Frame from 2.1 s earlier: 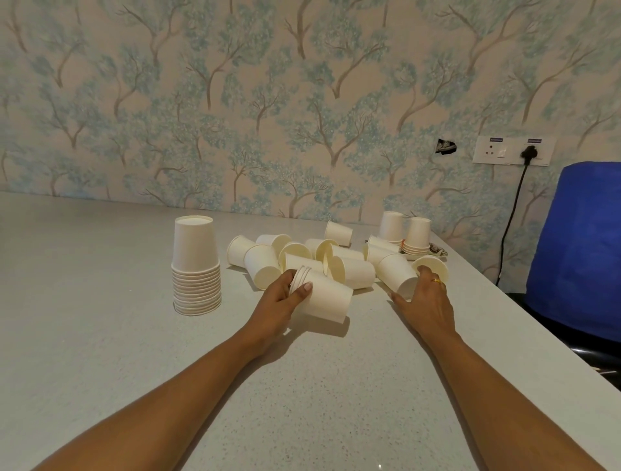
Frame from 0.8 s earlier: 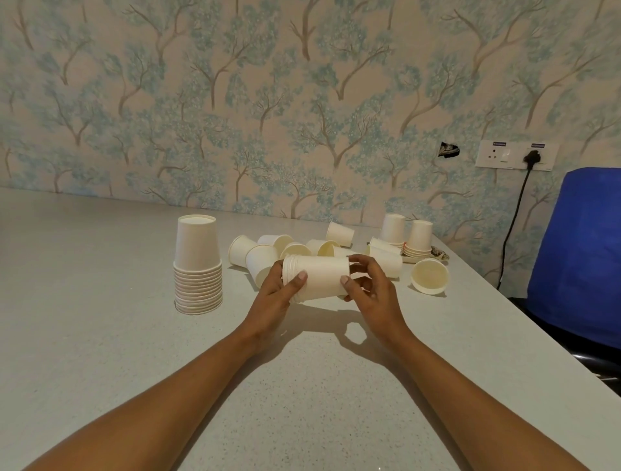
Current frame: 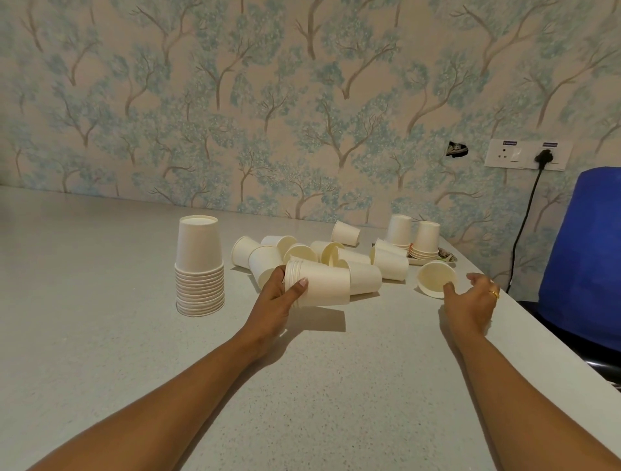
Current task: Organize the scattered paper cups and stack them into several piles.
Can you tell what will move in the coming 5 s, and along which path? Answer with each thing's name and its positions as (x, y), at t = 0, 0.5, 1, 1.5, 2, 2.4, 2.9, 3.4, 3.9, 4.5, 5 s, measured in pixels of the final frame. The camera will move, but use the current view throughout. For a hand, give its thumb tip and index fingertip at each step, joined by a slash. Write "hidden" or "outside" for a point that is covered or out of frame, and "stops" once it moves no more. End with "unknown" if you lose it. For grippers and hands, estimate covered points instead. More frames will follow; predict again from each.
stack of white paper cups: (318, 284) (319, 285) (318, 285) (316, 284) (315, 283) (314, 284) (319, 290) (326, 302) (322, 293) (314, 283) (312, 283)
white paper cup: (436, 279) (430, 277) (422, 275) (402, 288) (382, 302) (382, 299) (365, 309) (335, 307) hidden hidden hidden
white paper cup: (364, 278) (364, 278) (364, 278) (364, 278) (364, 278) (364, 278) (364, 278) (364, 278) (358, 277) (359, 287) (355, 290)
left hand: (302, 275)/(298, 261) (302, 276)/(299, 262) (302, 276)/(301, 263) (301, 276)/(298, 261) (300, 275)/(297, 259) (298, 276)/(296, 261) (303, 278)/(303, 263) (325, 293)/(321, 274) (310, 281)/(306, 262) (299, 275)/(295, 258) (300, 275)/(294, 256)
right hand: (448, 283)/(469, 276) (450, 284)/(463, 282) (442, 280)/(451, 286) (418, 290)/(430, 303) (378, 299)/(389, 317) (386, 304)/(405, 272) (361, 332)/(368, 284) (335, 315)/(339, 281) (361, 300)/(366, 259) (348, 307)/(359, 261) (346, 316)/(351, 274)

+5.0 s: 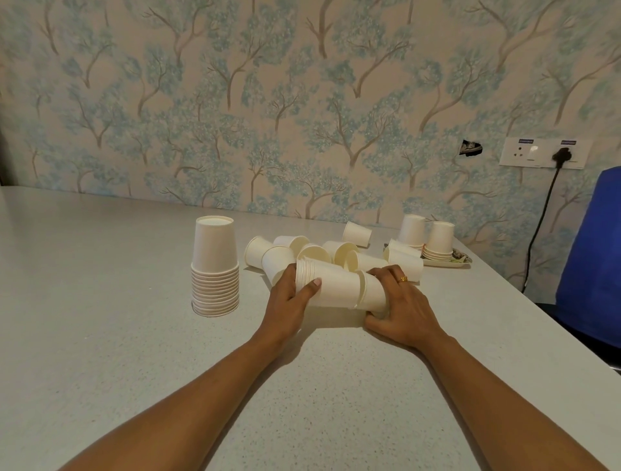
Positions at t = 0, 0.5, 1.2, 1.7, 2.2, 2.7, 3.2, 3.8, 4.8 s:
stack of white paper cups: (328, 285) (341, 299) (353, 288) (362, 284) (372, 283) (380, 283) (369, 286) (357, 288) (362, 285)
white paper cup: (373, 292) (352, 303) hidden hidden hidden hidden hidden hidden hidden
white paper cup: (322, 269) (322, 269) (318, 275) (323, 280) (332, 283) (344, 270) (353, 279) hidden hidden
white paper cup: (278, 264) (278, 264) (278, 264) (278, 264) (278, 264) (278, 264) (278, 264) (279, 255) (326, 280)
left hand: (316, 276)/(310, 257) (340, 292)/(338, 267) (313, 278)/(304, 263) (307, 278)/(302, 261) (331, 287)/(319, 277) (323, 267)/(325, 281) (354, 284)/(356, 294) (282, 260)/(268, 247) (340, 293)/(328, 253)
right hand: (362, 318)/(366, 275) (338, 330)/(345, 279) (356, 319)/(369, 277) (363, 311)/(380, 270) (375, 307)/(395, 268) (384, 305)/(401, 266) (372, 304)/(384, 266) (361, 308)/(374, 269) (367, 302)/(382, 265)

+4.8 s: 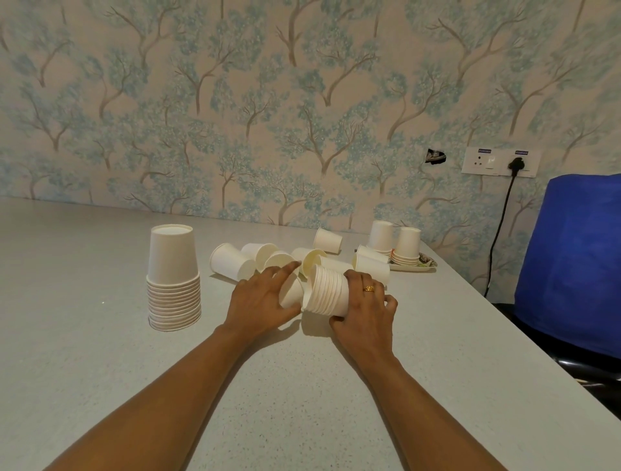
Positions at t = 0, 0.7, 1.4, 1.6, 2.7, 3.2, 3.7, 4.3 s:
white paper cup: (288, 289) (276, 261) (317, 274) hidden hidden hidden hidden hidden
white paper cup: (232, 263) (232, 263) (232, 263) (232, 263) (242, 301) (239, 314) (277, 272) (332, 279)
left hand: (305, 301)/(294, 261) (276, 244)/(251, 249) (309, 262)/(316, 270) (280, 271)/(274, 255) (247, 264)/(239, 250) (257, 285)/(247, 263) (266, 237)/(269, 231) (290, 245)/(293, 235)
right hand: (332, 310)/(347, 272) (332, 309)/(353, 271) (328, 310)/(354, 272) (327, 313)/(348, 272) (324, 316)/(339, 275) (323, 318)/(337, 276) (321, 316)/(338, 274) (322, 309)/(350, 272)

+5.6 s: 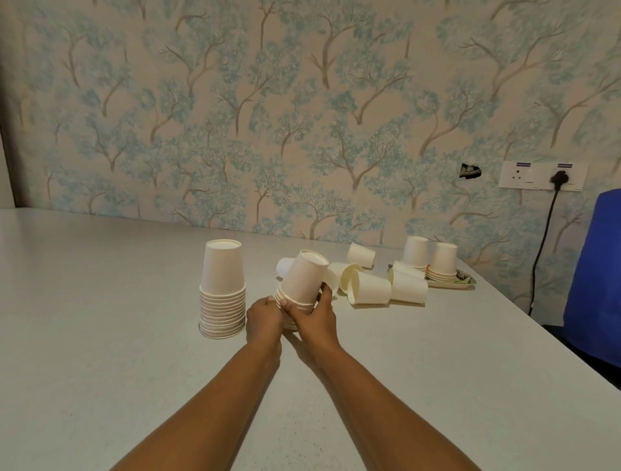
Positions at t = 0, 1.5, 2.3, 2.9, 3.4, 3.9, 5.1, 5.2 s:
stack of white paper cups: (301, 286) (253, 276) stops
white paper cup: (361, 255) (361, 255) (356, 256) (353, 248) (313, 253) (315, 268) (300, 305) (298, 302)
white paper cup: (370, 288) (370, 288) (370, 288) (370, 288) (370, 288) (364, 289) (304, 292) (302, 288)
left hand: (274, 303)/(287, 304) (305, 264)/(292, 255) (301, 261)/(294, 257) (307, 262)/(297, 253) (324, 258)/(296, 243) (335, 275)/(299, 251) (322, 316)/(295, 284) (320, 309)/(289, 281)
right hand: (279, 300)/(315, 279) (351, 244)/(348, 242) (346, 265)/(355, 244) (350, 260)/(360, 242) (309, 271)/(315, 239) (361, 304)/(356, 281) (319, 291)/(310, 301) (325, 279)/(323, 285)

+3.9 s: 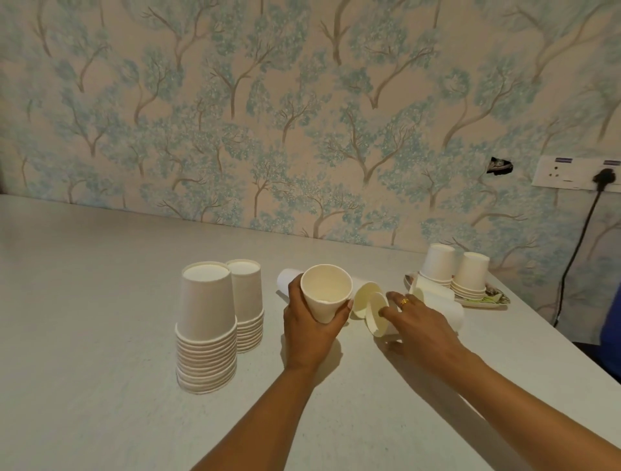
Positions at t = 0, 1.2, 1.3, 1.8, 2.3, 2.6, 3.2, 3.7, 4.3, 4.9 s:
white paper cup: (326, 292) (308, 353) (305, 347) (309, 341) (301, 339) (299, 339) (291, 336) (288, 335) (288, 335) (300, 329)
white paper cup: (384, 317) (314, 333) (311, 325) hidden hidden hidden hidden hidden hidden hidden
white paper cup: (332, 302) (332, 302) (332, 302) (327, 295) (338, 283) (332, 295) (296, 314) hidden hidden hidden
white paper cup: (289, 283) (289, 283) (289, 283) (289, 283) (289, 283) (289, 283) (289, 283) (280, 286) (317, 274) (306, 302)
left hand: (353, 306)/(306, 272) (339, 370)/(302, 321) (335, 359)/(294, 315) (329, 359)/(292, 314) (323, 356)/(284, 313) (323, 356)/(282, 310) (317, 341)/(272, 308) (314, 339)/(268, 309) (313, 343)/(269, 310) (325, 336)/(265, 288)
right hand: (382, 336)/(374, 305) (336, 341)/(322, 346) (343, 319)/(338, 321) (337, 298)/(333, 285) (369, 277)/(360, 268) (352, 299)/(335, 287) (300, 287)/(301, 280) (291, 284)/(293, 280) (338, 272)/(336, 277) (320, 287)/(308, 319)

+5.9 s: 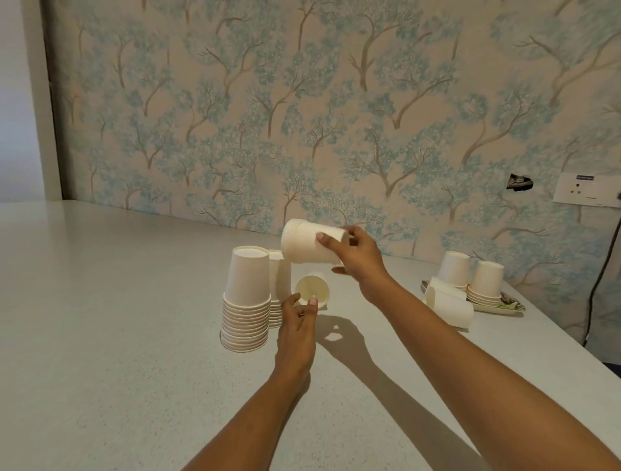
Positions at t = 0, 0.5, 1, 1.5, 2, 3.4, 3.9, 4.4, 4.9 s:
white paper cup: (317, 242) (275, 256) (280, 261) stops
white paper cup: (312, 290) (312, 290) (329, 290) (339, 291) (344, 317) (333, 310) (339, 311) stops
white paper cup: (450, 309) (450, 309) (450, 309) (450, 309) (450, 309) (386, 309) (396, 278) (354, 276) (350, 290)
left hand: (311, 295)/(302, 288) (318, 305)/(303, 291) (323, 308)/(304, 293) (333, 321)/(307, 286) (350, 333)/(327, 295) (344, 320)/(309, 292) (345, 325)/(314, 291) stops
right hand: (319, 234)/(334, 229) (266, 251)/(277, 236) (332, 289)/(333, 267) (360, 294)/(349, 282) (366, 290)/(356, 304) (385, 330)/(391, 289) (378, 277)/(400, 269) (346, 288)/(365, 274) (356, 292)/(357, 269)

